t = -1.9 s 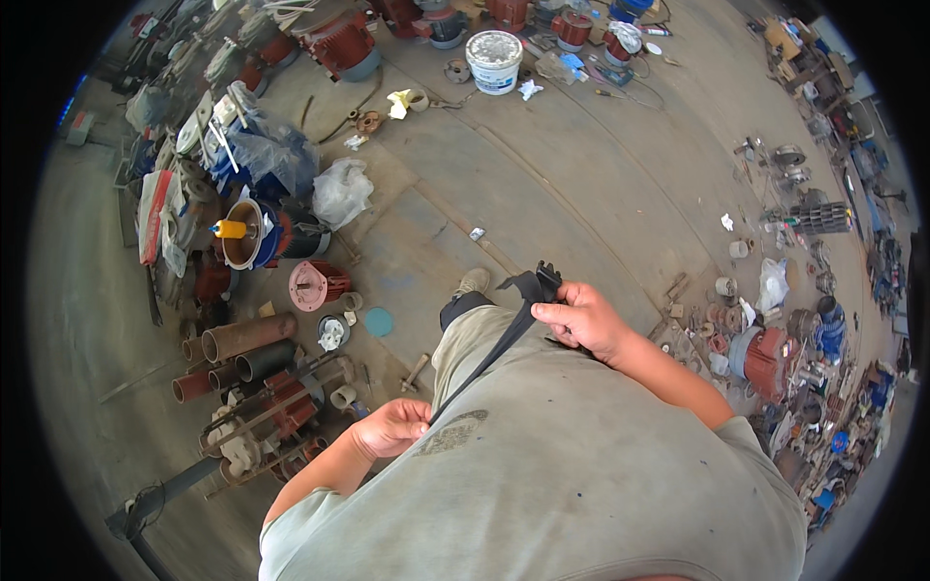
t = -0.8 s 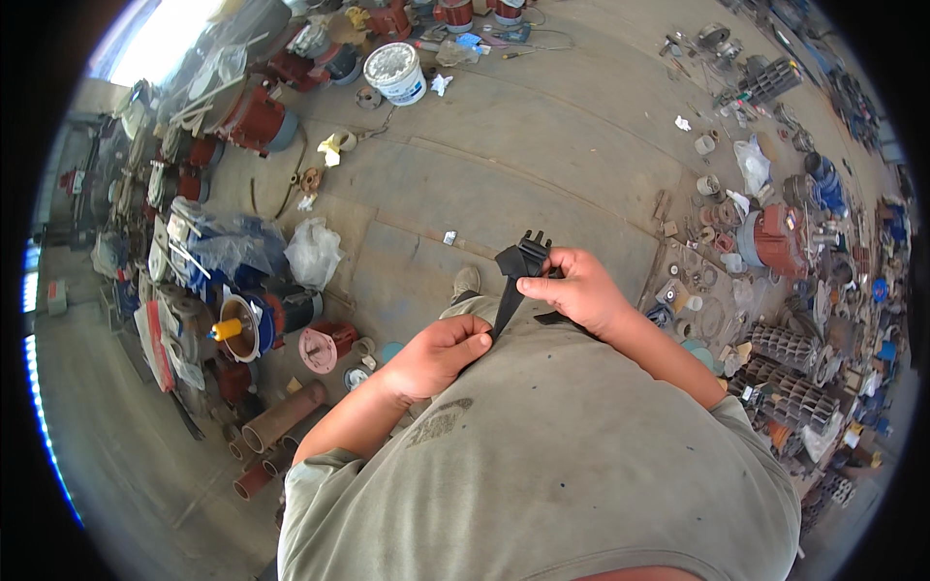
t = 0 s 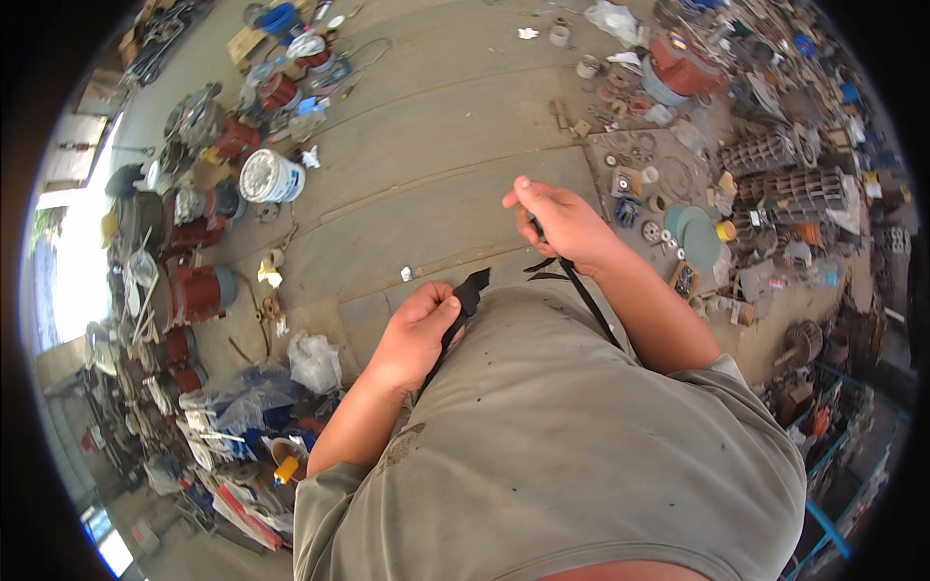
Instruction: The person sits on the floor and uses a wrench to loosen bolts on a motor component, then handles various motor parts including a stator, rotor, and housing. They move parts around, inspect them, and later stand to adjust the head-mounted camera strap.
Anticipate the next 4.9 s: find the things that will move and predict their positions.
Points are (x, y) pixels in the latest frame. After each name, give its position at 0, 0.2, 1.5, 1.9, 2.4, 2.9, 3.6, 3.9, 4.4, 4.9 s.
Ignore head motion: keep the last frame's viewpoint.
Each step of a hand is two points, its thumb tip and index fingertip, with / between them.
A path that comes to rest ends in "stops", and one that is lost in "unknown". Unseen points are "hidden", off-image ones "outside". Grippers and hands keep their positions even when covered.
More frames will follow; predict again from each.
black strap with plastic buckle: (468, 295) (461, 286) (530, 266) (548, 255) (538, 259) (532, 267) (525, 280) (531, 284) (544, 276) (709, 318)
left hand: (454, 297)/(459, 306) (455, 280)/(461, 275) (521, 251)/(517, 273) (538, 249)/(536, 265) (525, 249)/(520, 268) (522, 260)/(519, 276) (495, 255)/(484, 276) (490, 247)/(479, 272) (502, 243)/(483, 267) (476, 239)/(489, 241)
right hand: (518, 180)/(505, 209) (513, 191)/(511, 220) (632, 408)/(618, 405) (624, 422)/(608, 417) (622, 405)/(604, 407) (627, 377)/(608, 384) (631, 318)/(628, 335) (612, 369)/(614, 360) (615, 358)/(616, 351) (724, 278)/(713, 283)

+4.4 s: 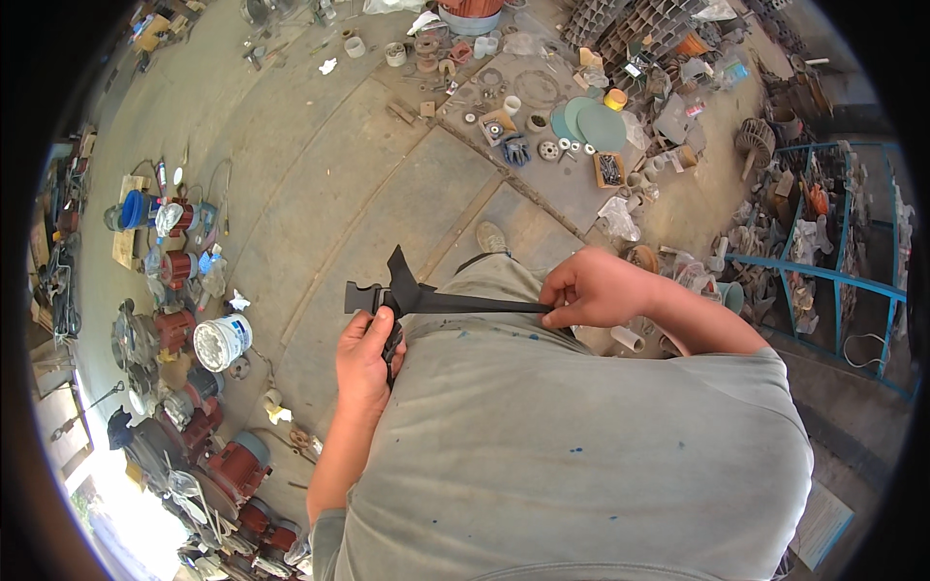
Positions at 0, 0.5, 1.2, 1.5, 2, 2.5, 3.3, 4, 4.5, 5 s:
black strap with plastic buckle: (433, 302) (621, 218) (590, 242) (576, 221) (581, 200) (728, 224) (398, 313) (424, 290) (474, 295) (472, 295)
left hand: (379, 302)/(382, 331) (362, 311)/(376, 301) (349, 299)/(363, 293) (350, 308)/(361, 301) (346, 319)/(356, 311) (258, 369)/(261, 352) (373, 291)/(404, 302) (396, 275)/(421, 298) (438, 278)/(450, 301) (444, 281)/(452, 302)
right hand: (550, 323)/(550, 312) (611, 167)/(606, 177) (561, 180)/(547, 159) (566, 132)/(525, 127) (569, 117)/(553, 115) (751, 126)/(731, 110) (337, 305)/(347, 301) (473, 263)/(503, 283) (574, 307)/(590, 325) (607, 348)/(597, 358)

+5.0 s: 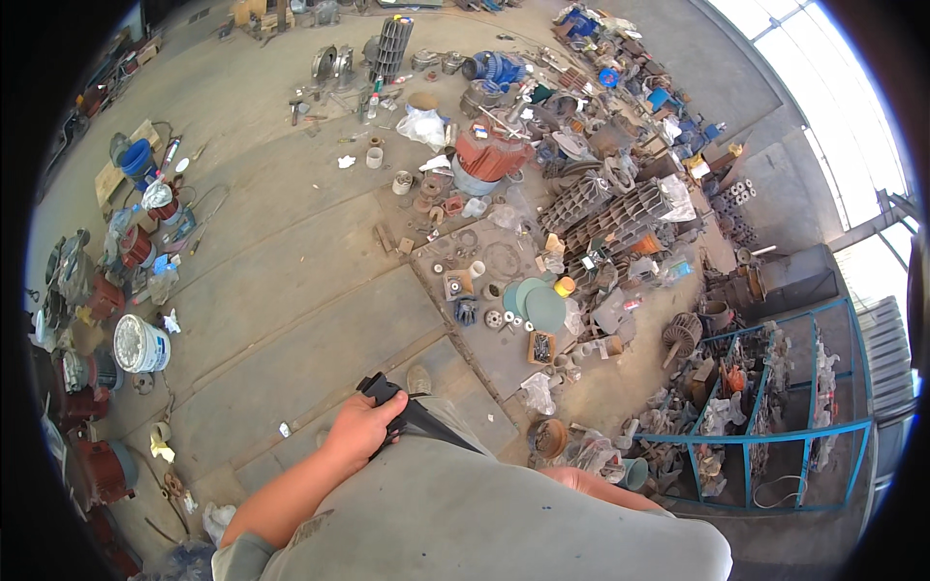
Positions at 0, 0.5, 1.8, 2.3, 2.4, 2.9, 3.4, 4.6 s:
black strap with plastic buckle: (414, 414) (413, 416) (410, 419) (413, 422) (411, 419) (393, 417) (384, 417) (310, 415)
left hand: (404, 391)/(403, 411) (400, 393)/(404, 411) (396, 392)/(398, 411) (403, 396)/(404, 411) (401, 395)/(404, 412) (381, 392)/(378, 414) (358, 391)/(362, 414) (277, 391)/(294, 397)
right hand: (518, 487)/(506, 495) (518, 498)/(502, 499) (520, 485)/(517, 493) (532, 493)/(535, 503) (533, 493)/(537, 504) (538, 491)/(544, 504) (499, 436)/(515, 453) (321, 403)/(327, 407)

